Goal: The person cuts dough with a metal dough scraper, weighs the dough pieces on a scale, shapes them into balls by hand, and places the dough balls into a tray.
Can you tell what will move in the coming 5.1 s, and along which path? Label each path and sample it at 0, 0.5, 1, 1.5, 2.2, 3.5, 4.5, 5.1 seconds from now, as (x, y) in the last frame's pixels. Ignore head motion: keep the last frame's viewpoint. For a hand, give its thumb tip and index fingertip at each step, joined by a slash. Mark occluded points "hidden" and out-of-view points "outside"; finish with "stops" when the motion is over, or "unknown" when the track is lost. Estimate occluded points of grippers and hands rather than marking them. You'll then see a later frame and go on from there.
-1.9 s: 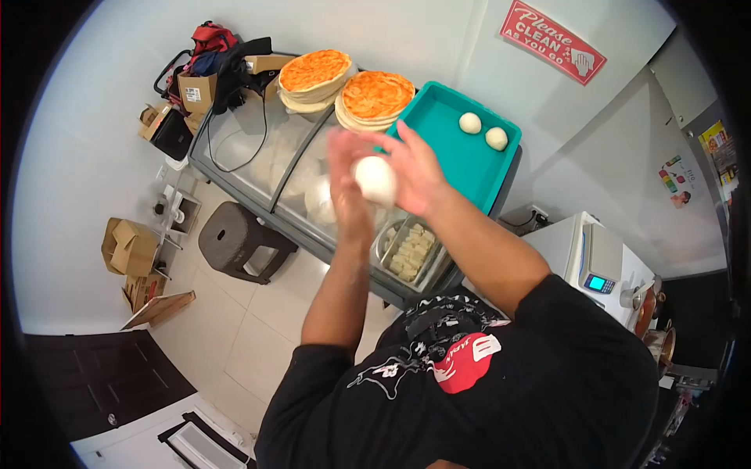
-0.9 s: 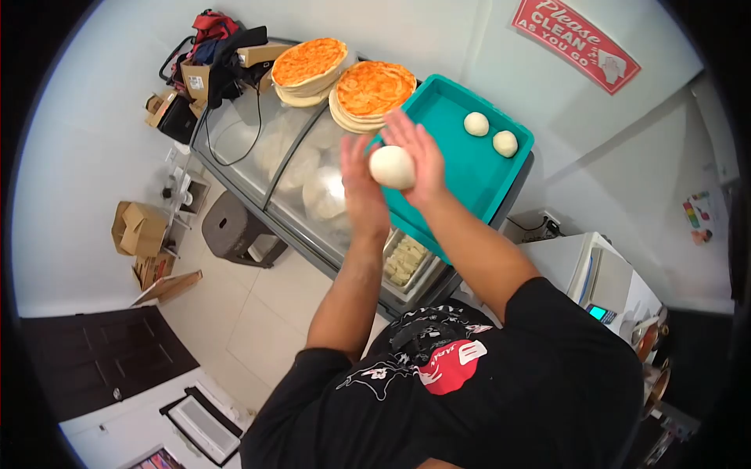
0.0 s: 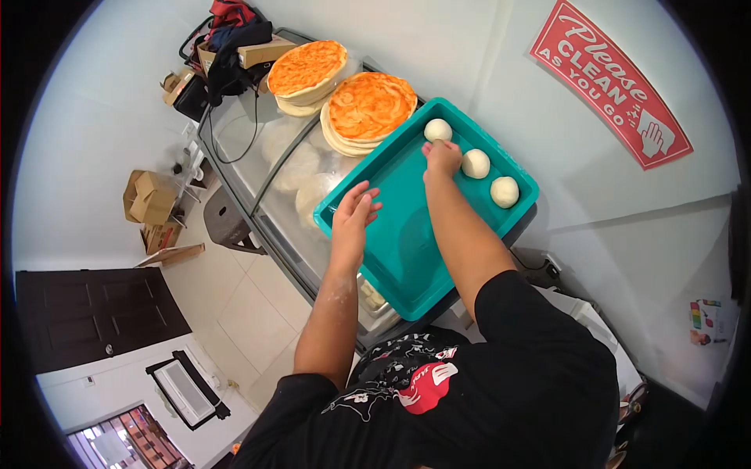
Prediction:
metal dough scraper: hidden hidden outside (534, 467) outside (548, 462) (555, 466) (597, 439)
small dough portion: hidden hidden hidden hidden hidden (529, 434) (601, 384) (601, 384)
left hand: (367, 194)/(367, 181) (323, 232)/(327, 218) (465, 371)/(479, 355) (520, 452)/(525, 446) (532, 447)/(546, 436) (527, 441)/(533, 430) (595, 378)/(608, 373) (574, 392)/(580, 383)
right hand: (435, 137)/(440, 138) (435, 134)/(442, 135) (484, 347)/(461, 339) (548, 424)/(555, 419) (538, 466)/(550, 462) (544, 443)/(549, 438) (542, 456)/(553, 454) (591, 421)/(603, 414)

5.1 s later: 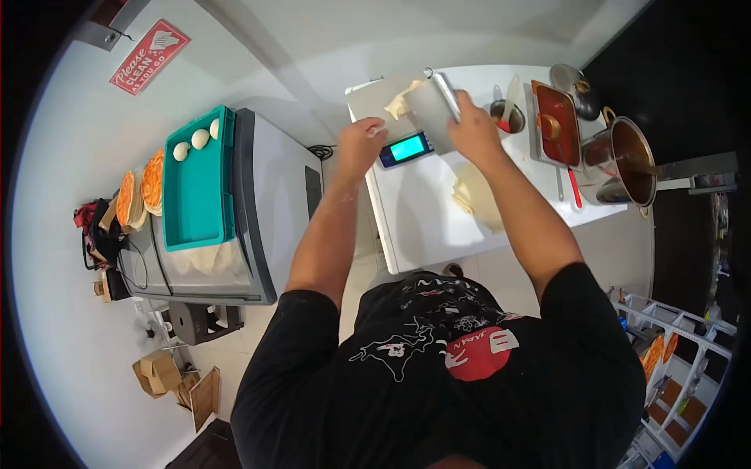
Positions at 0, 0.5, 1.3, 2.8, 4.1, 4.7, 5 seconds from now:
metal dough scraper: (433, 109) (400, 103) (552, 192) (430, 184) stops
small dough portion: (402, 101) (402, 101) (402, 101) (430, 118) (366, 264) (219, 329) (170, 346)
left hand: (387, 133)/(380, 122) (383, 105)/(378, 95) (491, 196)/(480, 176) (412, 89)/(407, 112) (305, 262)/(324, 239) (204, 298)/(209, 280) (152, 343)/(149, 305)
right hand: (453, 122)/(456, 101) (415, 111)/(416, 96) (554, 203)/(563, 182) (453, 101)/(443, 105) (375, 176)/(345, 158) (209, 298)/(200, 249) (164, 297)/(148, 293)

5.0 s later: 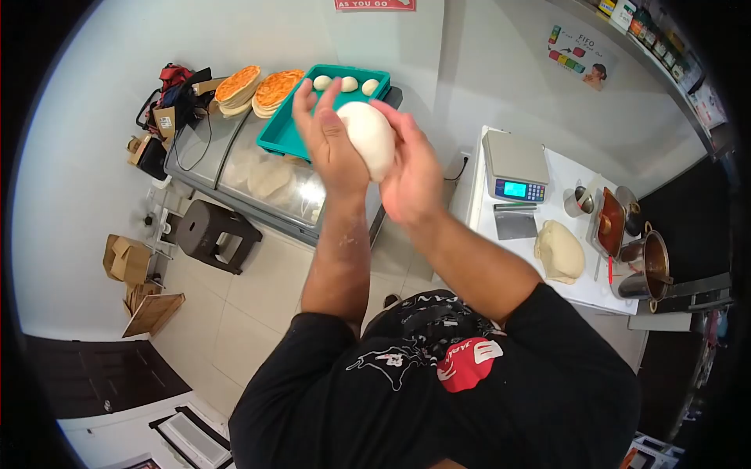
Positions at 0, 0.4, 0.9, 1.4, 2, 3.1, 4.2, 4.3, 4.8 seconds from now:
metal dough scraper: (515, 222) (515, 222) (515, 222) (515, 222) (515, 222) (515, 222) (578, 316) (574, 295) (601, 237)
small dough portion: (367, 140) (400, 136) (452, 108) (500, 107) (396, 102) (359, 101) stops
left hand: (348, 121)/(360, 105) (341, 138)/(345, 98) (451, 80)/(459, 63) (486, 82)/(474, 63) (375, 81)/(384, 78) (394, 82)/(393, 77) (561, 222)/(560, 219) (563, 226)/(561, 224) (540, 226)/(538, 217)
right hand: (419, 105)/(380, 95) (431, 93)/(391, 86) (507, 88)/(461, 65) (545, 85)/(512, 63) (404, 74)/(387, 74) (465, 135)/(466, 135) (584, 316)/(598, 313) (576, 296)/(588, 295) (608, 249)/(612, 243)

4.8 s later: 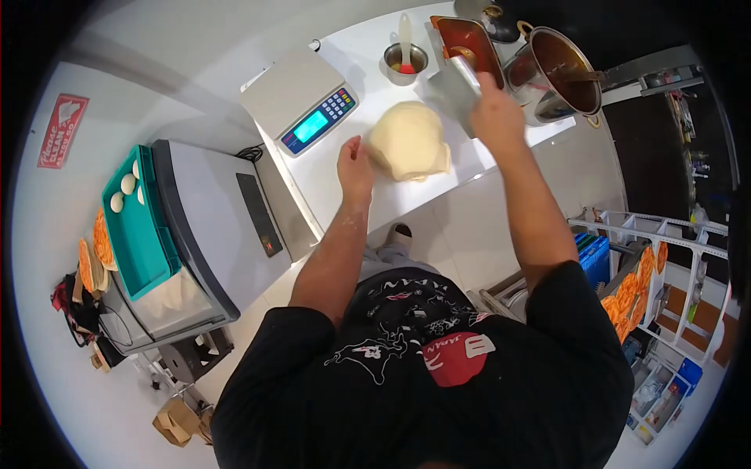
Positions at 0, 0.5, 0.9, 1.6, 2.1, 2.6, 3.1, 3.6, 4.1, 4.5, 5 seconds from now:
metal dough scraper: (458, 91) (403, 145) (350, 125) (388, 129) (458, 137) (380, 122) (406, 165) (371, 130) (414, 134) (450, 148) (409, 215)
left hand: (365, 144)/(358, 133) (386, 170)/(378, 150) (369, 167)/(360, 155) (293, 74)/(292, 60) (373, 206)/(373, 199) (288, 142)/(286, 139) (397, 187)/(392, 176) (276, 137)/(273, 131) (247, 120)/(252, 100) (379, 201)/(379, 192) (359, 214)/(356, 206)
right hand: (476, 107)/(477, 94) (417, 162)/(420, 144) (366, 141)/(365, 129) (405, 139)/(410, 119) (469, 140)/(473, 119) (399, 124)/(391, 96) (424, 177)/(413, 150) (380, 133)/(378, 108) (418, 137)/(419, 113) (465, 159)/(462, 131) (427, 213)/(409, 190)

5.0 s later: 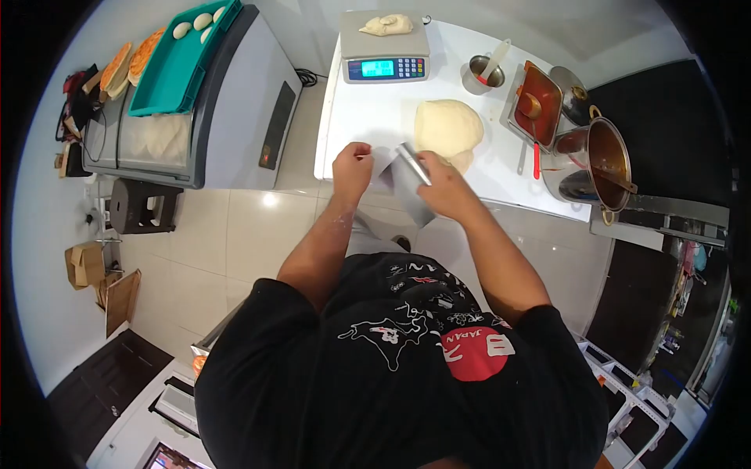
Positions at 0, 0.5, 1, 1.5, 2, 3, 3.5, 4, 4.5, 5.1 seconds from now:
metal dough scraper: (407, 182) (459, 126) (425, 145) (424, 107) (402, 150) (373, 109) (370, 123) (378, 117) stops
small dough portion: (387, 25) (387, 25) (387, 25) (387, 25) (387, 25) (387, 25) (387, 25) (390, 9) (398, 43) (309, 80)
left hand: (367, 155)/(369, 148) (404, 138)/(406, 132) (407, 141)/(409, 137) (372, 15)/(373, 10) (366, 79)/(371, 68) (352, 24)/(355, 17) (368, 52)/(369, 43) (387, 4)/(389, 2) (399, 11)/(395, 16) (277, 41)/(303, 51)
right hand: (425, 183)/(422, 157) (466, 138)/(478, 123) (432, 161)/(441, 145) (432, 115)/(443, 108) (413, 155)/(421, 140) (391, 87)/(393, 90) (389, 128)/(393, 121) (410, 121)/(413, 109) (426, 16)/(411, 20) (323, 42)/(303, 47)

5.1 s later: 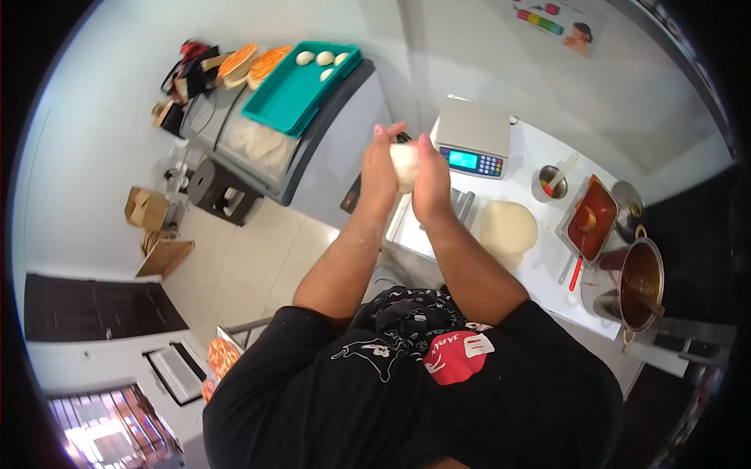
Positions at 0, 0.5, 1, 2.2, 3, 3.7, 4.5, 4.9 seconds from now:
small dough portion: (404, 165) (345, 192) (239, 179) (324, 97) (338, 95) (240, 86) (200, 90) (227, 80)
left hand: (388, 129)/(405, 140) (324, 131)/(336, 146) (207, 171)/(229, 167) (314, 73)/(316, 83) (314, 86)/(338, 76) (216, 85)/(244, 71) (184, 89)/(199, 76) (202, 83)/(223, 66)
right hand: (421, 139)/(405, 135) (344, 135)/(358, 129) (260, 142)/(269, 135) (329, 74)/(340, 69) (372, 51)/(348, 48) (247, 66)/(243, 67) (209, 70)/(200, 75) (230, 57)/(223, 59)

